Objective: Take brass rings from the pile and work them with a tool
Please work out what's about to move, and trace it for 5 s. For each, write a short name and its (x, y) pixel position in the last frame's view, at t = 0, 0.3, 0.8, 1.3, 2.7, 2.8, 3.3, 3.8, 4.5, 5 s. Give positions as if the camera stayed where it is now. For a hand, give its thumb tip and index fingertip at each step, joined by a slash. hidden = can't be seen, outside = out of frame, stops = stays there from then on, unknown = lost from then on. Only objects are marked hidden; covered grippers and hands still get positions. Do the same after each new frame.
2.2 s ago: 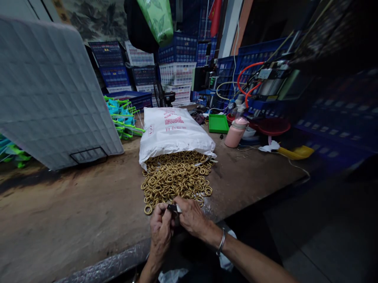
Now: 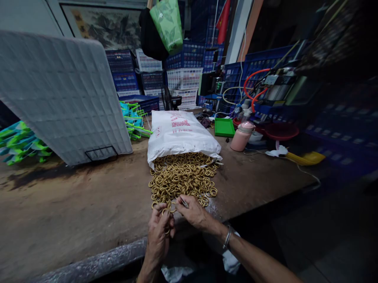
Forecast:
small knife with white-wrapped handle: (184, 203) (183, 204) (182, 204) (182, 203) (205, 184) (201, 185) (206, 182) (209, 197) (202, 206) (201, 209)
brass ring: (167, 229) (168, 231) (170, 233) (171, 236) hidden hidden hidden hidden hidden hidden
brass ring: (165, 212) (176, 217) (173, 214) (175, 214) hidden hidden hidden hidden hidden hidden
brass ring: hidden hidden hidden hidden hidden hidden hidden (195, 197) (193, 210) (191, 212)
left hand: (168, 210)/(166, 205) (174, 212)/(173, 215) (174, 210)/(173, 214) (176, 213)/(174, 213) (199, 241)/(198, 240) (200, 237)/(202, 234) unknown
right hand: (177, 205)/(180, 211) (179, 211)/(182, 215) (173, 206)/(172, 210) (175, 203)/(178, 212) (201, 185)/(203, 185) (200, 186)/(203, 185) (204, 182)/(203, 186) (198, 196)/(197, 203) (194, 202)/(194, 209) (191, 208)/(190, 211)

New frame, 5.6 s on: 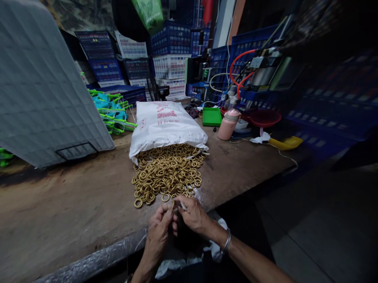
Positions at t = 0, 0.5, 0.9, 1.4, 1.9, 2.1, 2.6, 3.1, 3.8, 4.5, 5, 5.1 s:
small knife with white-wrapped handle: (182, 206) (176, 211) (180, 199) (173, 191) (183, 185) (182, 187) (180, 184) (177, 189) (177, 192) (176, 193) (169, 194) (168, 198)
brass ring: (174, 205) (173, 205) (175, 216) (167, 217) hidden hidden hidden hidden hidden hidden hidden hidden
brass ring: hidden hidden hidden hidden hidden (174, 189) (171, 193) (169, 194) (168, 199) (164, 204) (153, 228) (152, 228)
brass ring: hidden hidden hidden hidden hidden hidden hidden hidden hidden (174, 200) (160, 202) (158, 203)
left hand: (174, 208)/(173, 211) (172, 210)/(172, 213) (173, 216)/(174, 221) (165, 214)/(167, 214) (164, 198)/(165, 199) (168, 191)/(168, 189) (167, 190)/(168, 192) (167, 193)/(168, 195) (164, 200)/(165, 203) (161, 205)/(161, 207) (156, 206)/(157, 206) (155, 207)/(156, 206)
right hand: (179, 206)/(176, 210) (182, 212)/(176, 209) (188, 204)/(182, 200) (181, 194)/(175, 190) (177, 187)/(180, 191) (176, 190)/(180, 194) (172, 184)/(174, 193) (169, 191)/(173, 196) (171, 193)/(171, 199) (181, 197)/(176, 195) (161, 200)/(163, 208) (160, 202)/(161, 207)

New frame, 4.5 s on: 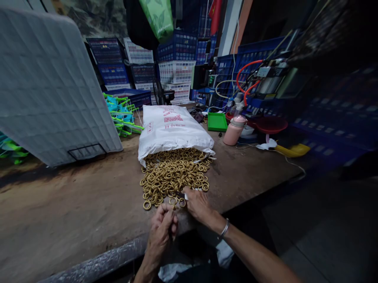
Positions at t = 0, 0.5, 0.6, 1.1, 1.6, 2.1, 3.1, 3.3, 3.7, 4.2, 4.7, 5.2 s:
small knife with white-wrapped handle: (184, 196) (179, 197) (178, 200) (180, 200) (176, 198) (179, 197) (179, 198) (179, 198) (174, 207) (156, 206) (143, 211) (147, 211)
brass ring: (175, 206) (164, 229) (164, 229) (163, 227) (164, 228) (165, 229) (164, 230) (163, 229) (150, 235) (133, 243) (122, 244) (122, 240)
brass ring: (182, 203) (170, 204) (169, 205) (170, 209) (168, 211) (169, 206) (169, 208) (169, 204) (168, 207) (136, 226) (123, 233) hidden
left hand: (172, 207)/(171, 209) (167, 208)/(168, 208) (166, 209)/(167, 208) (165, 206)/(167, 209) (167, 206)/(167, 208) (167, 206)/(169, 208) (168, 209)/(169, 212) (167, 208)/(167, 211) (167, 209)/(168, 213) (133, 221)/(138, 223) (121, 226)/(123, 226) (126, 223)/(124, 220)
right hand: (190, 200)/(184, 198) (171, 202)/(172, 211) (170, 204)/(171, 209) (172, 205)/(170, 204) (170, 199)/(173, 207) (170, 199)/(172, 204) (171, 203)/(170, 206) (174, 200)/(171, 203) (179, 212)/(171, 210) (164, 209)/(158, 205) (151, 210)/(147, 205) (155, 207)/(151, 206)

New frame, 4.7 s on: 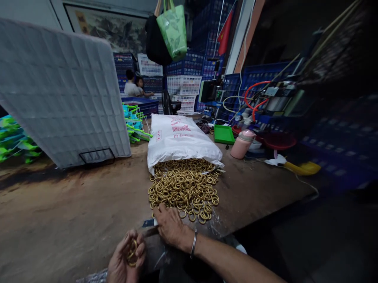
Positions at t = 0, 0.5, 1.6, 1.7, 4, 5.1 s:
small knife with white-wrapped handle: (152, 222) (155, 222) (181, 200) (183, 202) (159, 218) (200, 209)
left hand: (132, 237)/(133, 238) (136, 235)/(133, 231) (172, 208)/(172, 211) unknown
right hand: (160, 222)/(155, 216) (163, 219)/(160, 217) (173, 201)/(176, 210) (174, 203)/(177, 209) (169, 218)/(161, 214) (191, 213)/(193, 224)

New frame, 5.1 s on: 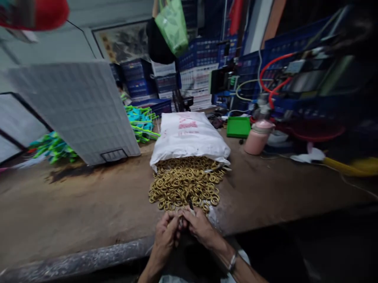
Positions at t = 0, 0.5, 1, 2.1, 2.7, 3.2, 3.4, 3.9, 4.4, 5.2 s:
small knife with white-wrapped handle: (191, 208) (191, 217) (187, 226) (187, 223) (187, 212) (184, 226) (189, 224) (188, 222) (187, 222) (179, 231)
brass ring: (180, 220) (180, 223) (177, 225) (173, 233) hidden hidden hidden hidden hidden hidden
brass ring: hidden hidden hidden hidden hidden (176, 225) (178, 225) (178, 229) (176, 227) (170, 231)
left hand: (180, 214)/(181, 222) (179, 220)/(179, 225) (174, 224)/(175, 228) (171, 233)/(171, 239) (167, 225)/(170, 223) (176, 222)/(178, 229) (175, 223)/(176, 233) (177, 225)/(179, 230) (174, 227)/(175, 232) (173, 230)/(173, 235)
right hand: (182, 210)/(184, 220) (183, 214)/(185, 223) (189, 232)/(181, 228) (198, 231)/(190, 223) (194, 219)/(191, 212) (182, 228)/(180, 224) (181, 221)/(181, 224) (179, 219)/(181, 227) (180, 219)/(180, 227) (187, 237)/(180, 229)

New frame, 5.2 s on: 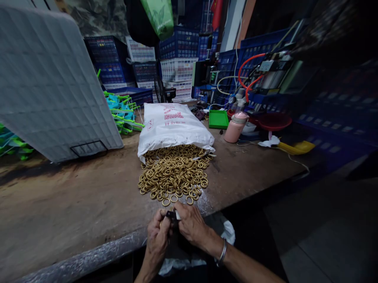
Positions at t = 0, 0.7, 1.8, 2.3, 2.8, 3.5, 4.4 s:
small knife with white-wrapped handle: (174, 215) (171, 202) (181, 200) (179, 203) (178, 204) (175, 212) (165, 202)
left hand: (171, 215)/(171, 220) (158, 214)/(161, 215) (173, 210)/(174, 216) (170, 210)/(172, 219) (168, 212)/(168, 218) (165, 211)/(166, 217) (153, 212)/(157, 215)
right hand: (182, 219)/(174, 214) (179, 203)/(174, 198) (173, 201)/(175, 211) (171, 202)/(175, 209) (169, 202)/(172, 210) (179, 216)/(171, 213) (169, 207)/(167, 199)

